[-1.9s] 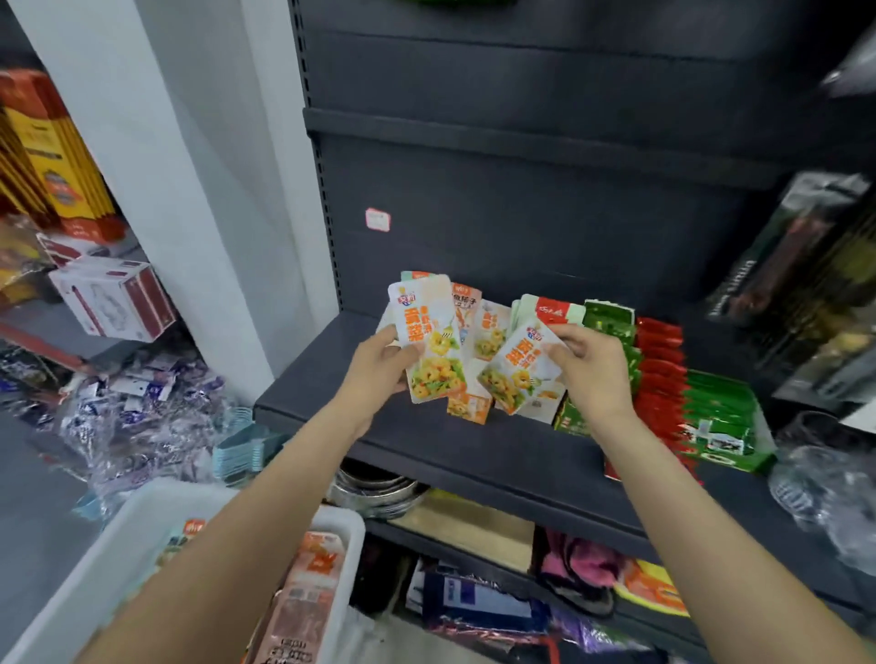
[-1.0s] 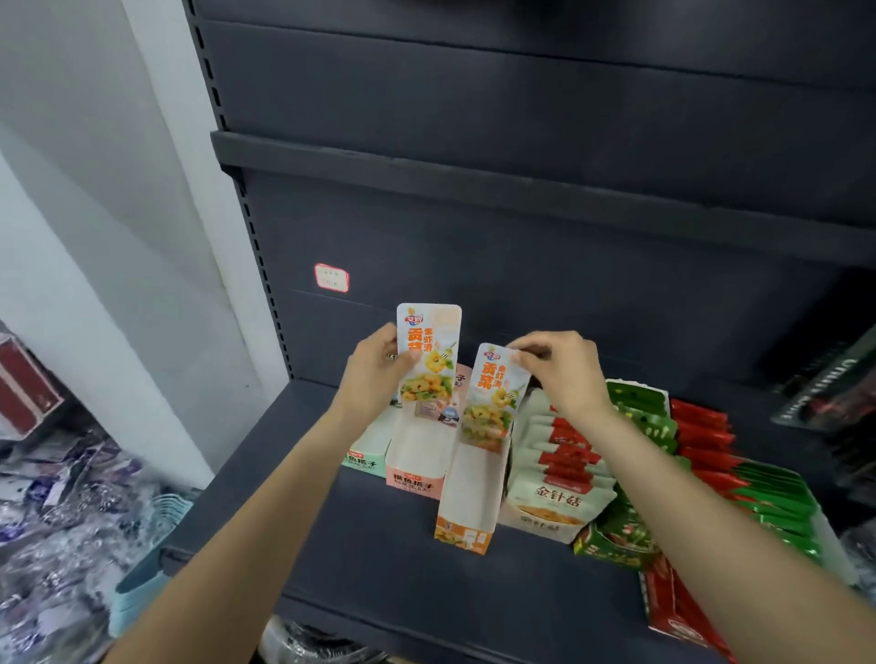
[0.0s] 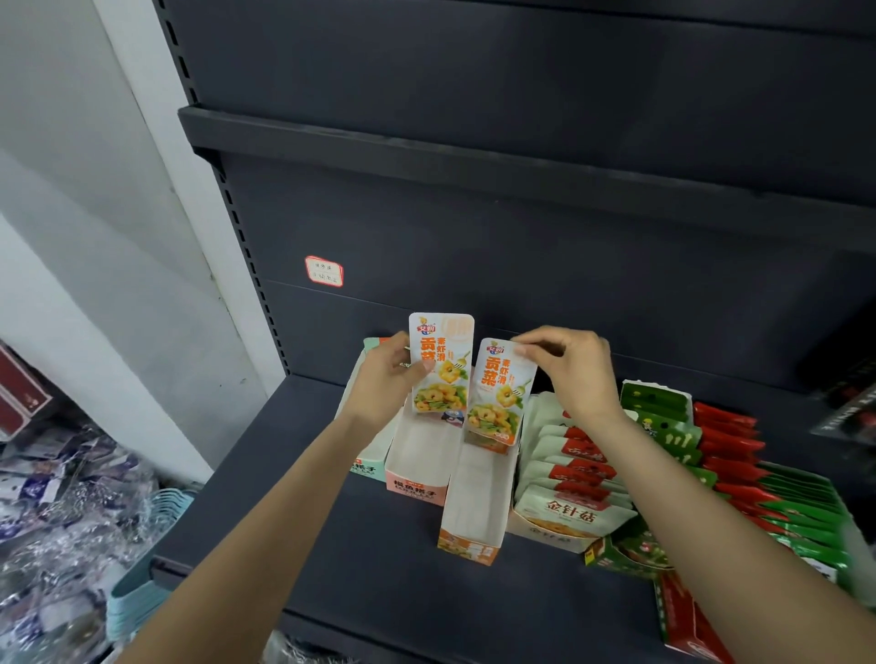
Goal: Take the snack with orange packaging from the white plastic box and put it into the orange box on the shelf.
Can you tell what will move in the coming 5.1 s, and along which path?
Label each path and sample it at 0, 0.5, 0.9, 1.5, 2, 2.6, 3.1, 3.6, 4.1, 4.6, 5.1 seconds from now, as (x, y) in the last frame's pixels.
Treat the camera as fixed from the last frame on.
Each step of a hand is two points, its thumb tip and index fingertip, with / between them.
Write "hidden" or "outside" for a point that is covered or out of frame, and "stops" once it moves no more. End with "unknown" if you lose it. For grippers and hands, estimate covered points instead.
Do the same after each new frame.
orange and white snack packet: (441, 363) (436, 362) (470, 378) (498, 401) (489, 430) (490, 435) (492, 428) stops
orange and white snack packet: (500, 392) (496, 403) (491, 440) (491, 440) hidden hidden hidden hidden hidden hidden hidden
left hand: (431, 359)/(430, 341) (428, 358)/(427, 341) (456, 367)/(451, 357) (488, 388)/(484, 380) (470, 382)/(476, 384) (486, 382)/(490, 362) (451, 499)/(453, 481) outside outside outside outside
right hand: (520, 345)/(511, 337) (512, 360)/(503, 356) (516, 379)/(506, 369) (539, 405)/(537, 382) (551, 404)/(541, 385) (542, 404)/(541, 371) (516, 513)/(506, 475) outside outside outside outside

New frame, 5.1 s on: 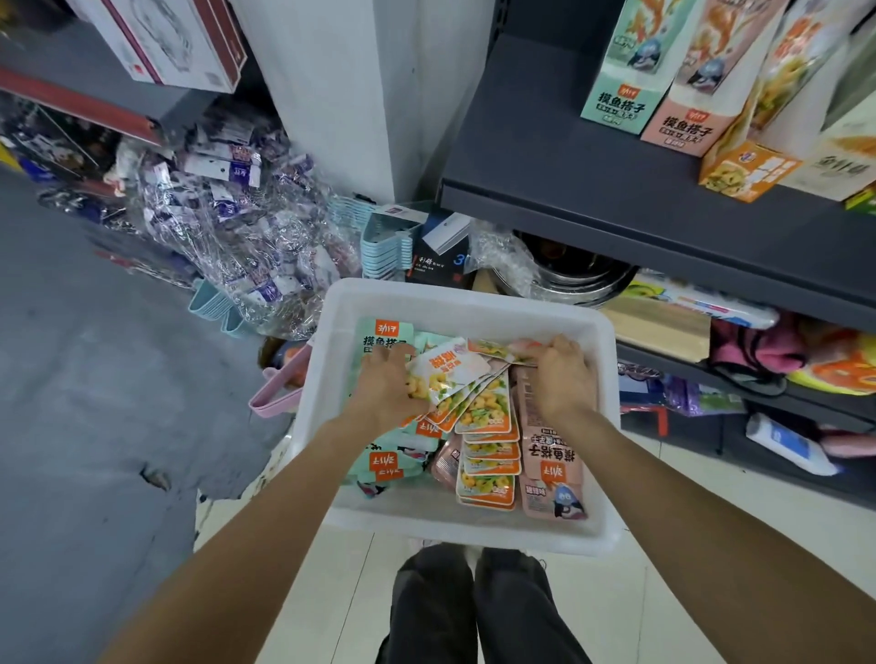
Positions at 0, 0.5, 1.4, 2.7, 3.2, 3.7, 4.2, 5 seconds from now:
bunch of orange snack packets: (445, 372) (453, 361) (676, 236) (774, 135) (762, 124) (801, 80) (788, 121) (792, 140)
left hand: (425, 399)/(413, 350) (440, 382)/(438, 371) (637, 255)/(614, 219) (743, 115)/(731, 108) (731, 103)/(723, 98) (771, 56)/(762, 48) (776, 89)/(772, 70) (781, 105)/(775, 86)
right hand: (547, 366)/(521, 336) (498, 390)/(485, 367) (728, 202)/(723, 206) (782, 155)/(778, 129) (782, 148)/(776, 146) (845, 82)/(816, 92) (829, 101)/(810, 107) (838, 105)/(821, 101)

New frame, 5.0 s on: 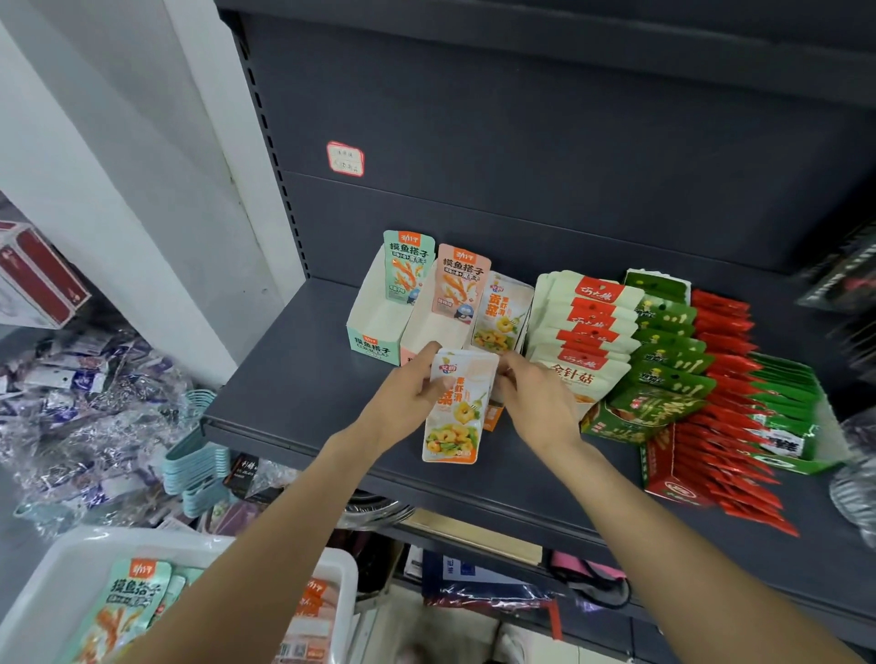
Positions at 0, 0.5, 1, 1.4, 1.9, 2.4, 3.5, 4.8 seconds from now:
bunch of orange snack packets: (458, 405) (457, 348) (480, 329) (479, 351) (484, 363) (492, 348) (491, 355) (480, 351)
left hand: (448, 375)/(450, 356) (440, 321)/(441, 302) (467, 302)/(466, 286) (464, 321)/(464, 313) (475, 336)/(486, 307) (492, 309)/(502, 280) (497, 296)/(504, 267) outside/(145, 637)
right hand: (502, 371)/(498, 363) (512, 345)/(499, 327) (509, 339)/(515, 306) (507, 346)/(507, 322) (530, 323)/(535, 287) (517, 335)/(550, 267) (519, 338)/(547, 272) outside/(230, 629)

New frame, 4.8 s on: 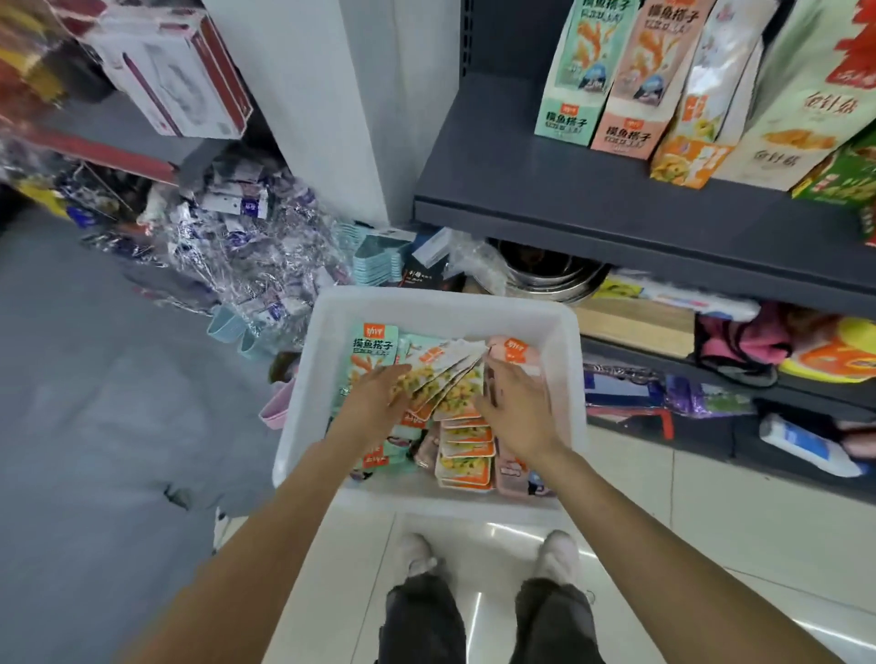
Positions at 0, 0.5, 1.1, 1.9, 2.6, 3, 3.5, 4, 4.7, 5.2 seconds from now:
bunch of orange snack packets: (435, 370) (416, 372) (410, 376) (400, 335) (725, 203) (850, 99) (764, 21) (724, 81) (715, 102) (713, 113)
left hand: (405, 390)/(408, 363) (404, 403)/(410, 366) (400, 393)/(390, 370) (380, 335)/(379, 337) (703, 192)/(702, 178) (841, 76)/(829, 69) (757, 1)/(745, 8) (732, 58)/(720, 52) (716, 69)/(744, 32) (731, 51)/(737, 32)
right hand: (469, 392)/(481, 353) (458, 394)/(467, 372) (452, 370)/(480, 348) (485, 319)/(482, 327) (785, 161)/(789, 138) outside (821, 58)/outside (814, 58)/outside (812, 53)/outside (816, 57)/outside

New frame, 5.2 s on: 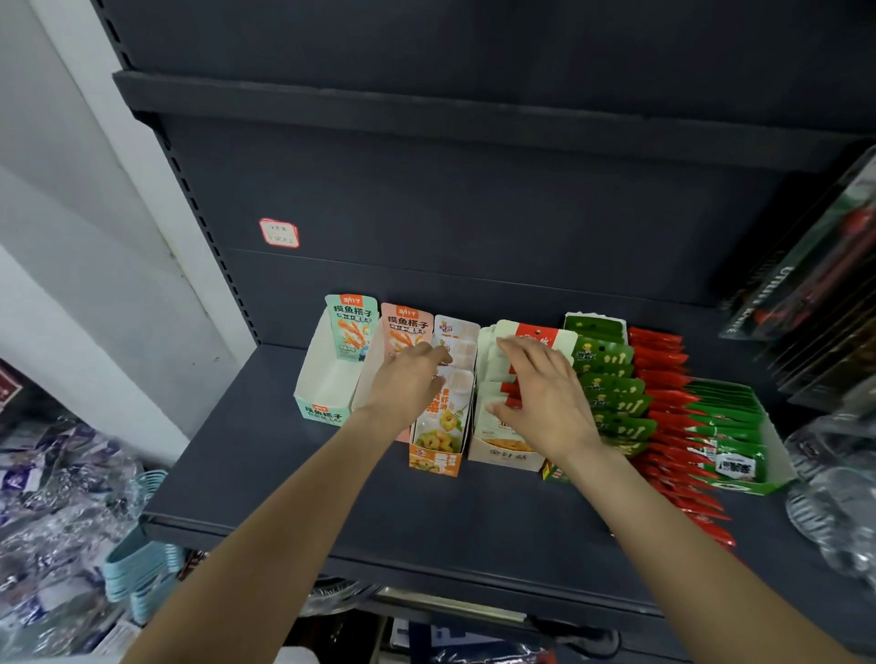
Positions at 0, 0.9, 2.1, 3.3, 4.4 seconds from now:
bunch of orange snack packets: hidden outside outside outside (429, 463)
left hand: (440, 370)/(448, 350) outside outside outside (424, 461)/(430, 430)
right hand: (488, 397)/(500, 331) outside outside outside (437, 423)/(434, 413)

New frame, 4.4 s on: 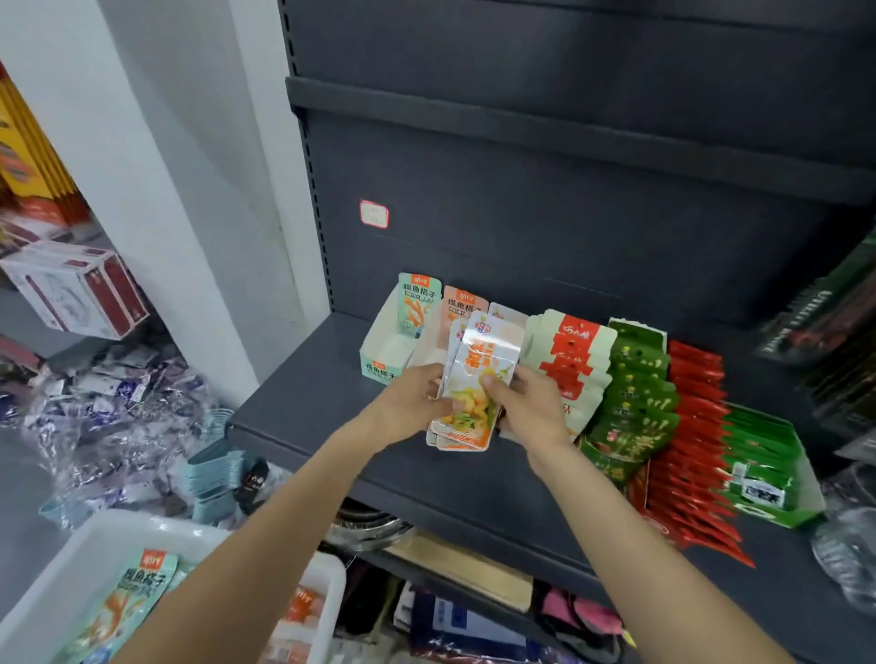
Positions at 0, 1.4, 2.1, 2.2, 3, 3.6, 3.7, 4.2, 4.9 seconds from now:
bunch of orange snack packets: (475, 383) (538, 267) (552, 279) (552, 280) (545, 286) (534, 281) (530, 279) (504, 325) (503, 326)
left hand: (467, 400)/(474, 379) (486, 355)/(493, 317) (491, 352)/(497, 310) (493, 352)/(498, 311) (493, 353)/(498, 310) (487, 349)/(489, 332) (484, 350)/(484, 337) (476, 358)/(479, 312) (483, 350)/(485, 316)
right hand: (482, 374)/(480, 366) (568, 255)/(562, 254) (589, 260)/(587, 260) (590, 263)/(588, 261) (580, 267)/(576, 267) (564, 262)/(561, 259) (561, 262)/(557, 256) (513, 302)/(507, 293) (535, 305)/(533, 296)

